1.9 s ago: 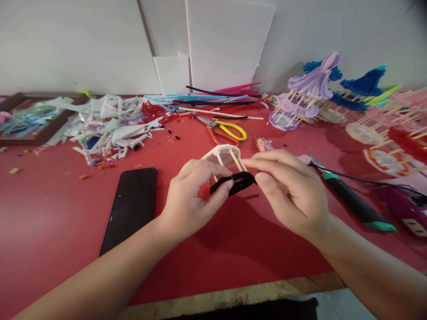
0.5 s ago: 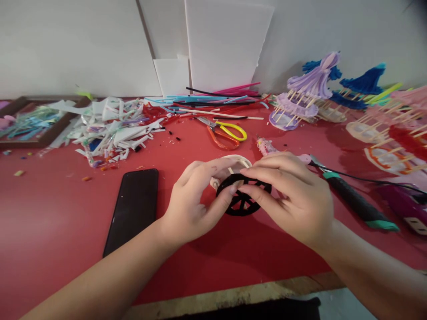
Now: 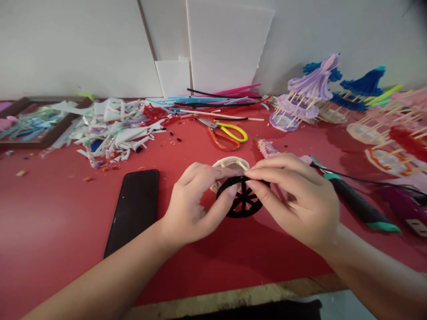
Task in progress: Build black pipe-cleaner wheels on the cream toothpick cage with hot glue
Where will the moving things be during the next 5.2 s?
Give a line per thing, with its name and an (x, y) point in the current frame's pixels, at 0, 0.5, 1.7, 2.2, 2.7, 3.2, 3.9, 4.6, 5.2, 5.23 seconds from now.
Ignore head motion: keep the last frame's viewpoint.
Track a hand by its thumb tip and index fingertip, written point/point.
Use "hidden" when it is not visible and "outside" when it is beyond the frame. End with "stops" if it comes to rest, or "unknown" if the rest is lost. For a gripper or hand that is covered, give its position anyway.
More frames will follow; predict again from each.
cream toothpick cage with black pipe-cleaner wheel: (238, 190) (237, 189) (234, 196) (242, 185) (237, 197) (231, 187) (234, 194) (233, 205) (235, 208) (235, 208)
left hand: (234, 189)/(239, 175) (230, 183)/(233, 171) (233, 183)/(233, 187) (176, 145)/(175, 168) (229, 180)/(235, 168) (232, 174)/(229, 178) (229, 173)/(233, 173) (226, 179)/(226, 166) (226, 182)/(232, 168) (226, 183)/(232, 168)
right hand: (254, 179)/(245, 179) (259, 181)/(258, 171) (249, 187)/(247, 190) (256, 165)/(254, 173) (252, 180)/(238, 174) (244, 180)/(249, 157) (247, 178)/(256, 147) (243, 185)/(240, 166) (244, 184)/(237, 166) (244, 184)/(237, 167)

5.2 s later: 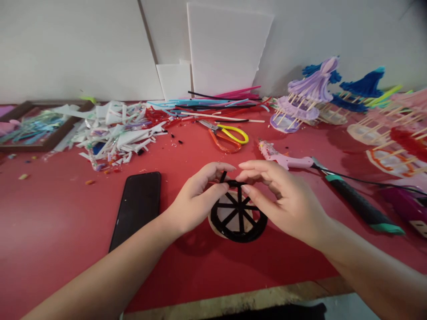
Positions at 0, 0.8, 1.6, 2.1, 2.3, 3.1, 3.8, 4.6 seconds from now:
cream toothpick cage with black pipe-cleaner wheel: (238, 211) (245, 215) (246, 217) (245, 214) (245, 211) (245, 211) (243, 204) (242, 202)
left hand: (229, 185)/(235, 170) (229, 189)/(233, 176) (236, 191)/(231, 180) (233, 196)/(231, 173) (234, 197)/(232, 174) (233, 197)/(232, 173) (236, 191)/(224, 170) (234, 188)/(224, 171)
right hand: (247, 187)/(239, 169) (247, 188)/(234, 174) (235, 190)/(233, 192) (241, 188)/(236, 180) (240, 189)/(238, 180) (239, 189)/(233, 178) (238, 182)/(234, 168) (239, 182)/(235, 168)

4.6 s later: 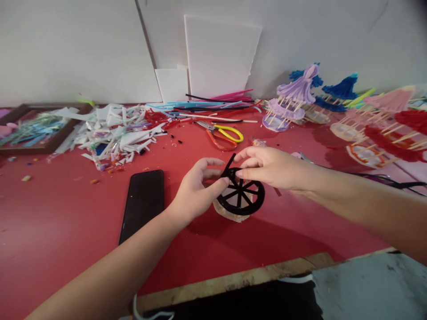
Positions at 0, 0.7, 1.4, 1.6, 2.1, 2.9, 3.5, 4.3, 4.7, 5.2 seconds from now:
cream toothpick cage with black pipe-cleaner wheel: (239, 193) (239, 194) (236, 195) (237, 195) (237, 199) (237, 194) (226, 171) (229, 170) (236, 168) (231, 172)
left hand: (232, 179)/(222, 166) (233, 182)/(225, 166) (228, 182)/(224, 166) (230, 182)/(224, 166) (228, 173)/(226, 175) (222, 173)/(216, 186) (216, 174)/(217, 178) (213, 173)/(227, 172) (219, 168)/(223, 163) (199, 151)/(208, 164)
right hand: (236, 176)/(232, 163) (245, 178)/(244, 183) (240, 170)/(237, 170) (245, 174)/(243, 171) (252, 178)/(252, 180) (255, 172)/(256, 179) (238, 161)/(233, 162) (249, 162)/(237, 160) (254, 156)/(243, 156) (251, 163)/(236, 163)

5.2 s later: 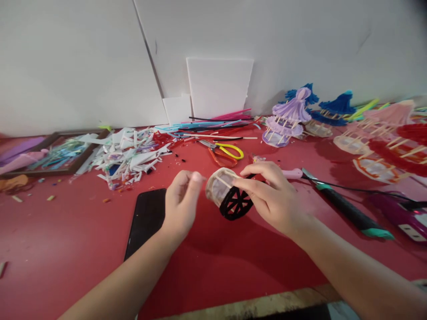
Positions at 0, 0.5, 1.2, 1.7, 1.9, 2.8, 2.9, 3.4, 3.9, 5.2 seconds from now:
cream toothpick cage with black pipe-cleaner wheel: (230, 194) (229, 198) (226, 188) (226, 183) stops
pink hot glue gun: (287, 173) (287, 173) (287, 173) (287, 173) (287, 173) (320, 161) (300, 170) (270, 189) (266, 190) (276, 180)
left hand: (199, 175)/(208, 185) (226, 204)/(226, 201) (230, 202)/(225, 201) (220, 194)/(219, 200) (219, 193)/(218, 200) (222, 198)/(225, 190) stops
right hand: (249, 184)/(233, 185) (246, 187)/(236, 187) (242, 189)/(238, 192) (239, 199)/(236, 203) (236, 213)/(235, 207) (289, 174)/(287, 166) (280, 183)/(275, 171) (273, 195)/(266, 194) (271, 194)/(270, 195) (274, 187)/(284, 192)

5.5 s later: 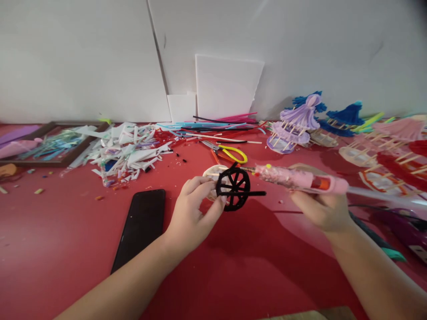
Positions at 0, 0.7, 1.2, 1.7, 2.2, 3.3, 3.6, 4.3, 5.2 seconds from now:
cream toothpick cage with black pipe-cleaner wheel: (228, 186) (233, 192) (236, 193) (239, 194) (240, 194) (237, 195) (235, 197) (239, 215) (237, 215)
pink hot glue gun: (299, 180) (273, 173) stops
left hand: (220, 195)/(224, 193) (225, 202)/(228, 195) (232, 207)/(234, 198) (236, 210)/(237, 202) (233, 212)/(240, 207) (232, 213)/(240, 208) (237, 218)/(244, 206) (268, 258)/(245, 195) (243, 231)/(241, 198)
right hand: (288, 187)/(291, 191) (260, 216)/(260, 201) (262, 205)/(257, 208) (255, 201)/(253, 207) (254, 198)/(256, 197) (257, 195)/(258, 190) (257, 195)/(262, 202) (248, 195)/(255, 204) (262, 200)/(254, 201)

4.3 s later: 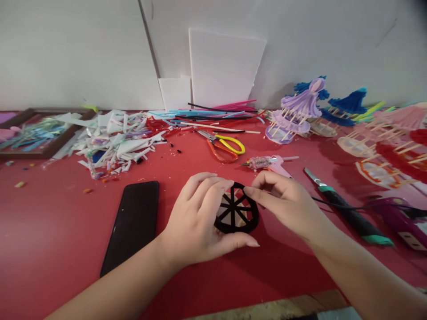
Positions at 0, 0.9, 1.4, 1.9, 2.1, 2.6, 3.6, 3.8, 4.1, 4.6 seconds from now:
cream toothpick cage with black pipe-cleaner wheel: (234, 208) (233, 207) (232, 204) (240, 215) (238, 214) (236, 216) (231, 192) stops
left hand: (264, 250)/(242, 188) (239, 223)/(237, 190) (231, 216)/(234, 188) (227, 200)/(230, 185) (227, 192)/(232, 187) (232, 204)/(240, 192) (233, 201)/(236, 196) (233, 202)/(237, 199) (232, 202)/(234, 202) (230, 203)/(231, 202)
right hand: (245, 187)/(252, 195) (258, 192)/(250, 193) (259, 195)/(251, 194) (252, 189)/(249, 192) (251, 190)/(247, 193) (258, 194)/(253, 201) (251, 198)/(252, 206) (252, 199)/(251, 208) (249, 200)/(250, 207) (248, 199)/(248, 195)

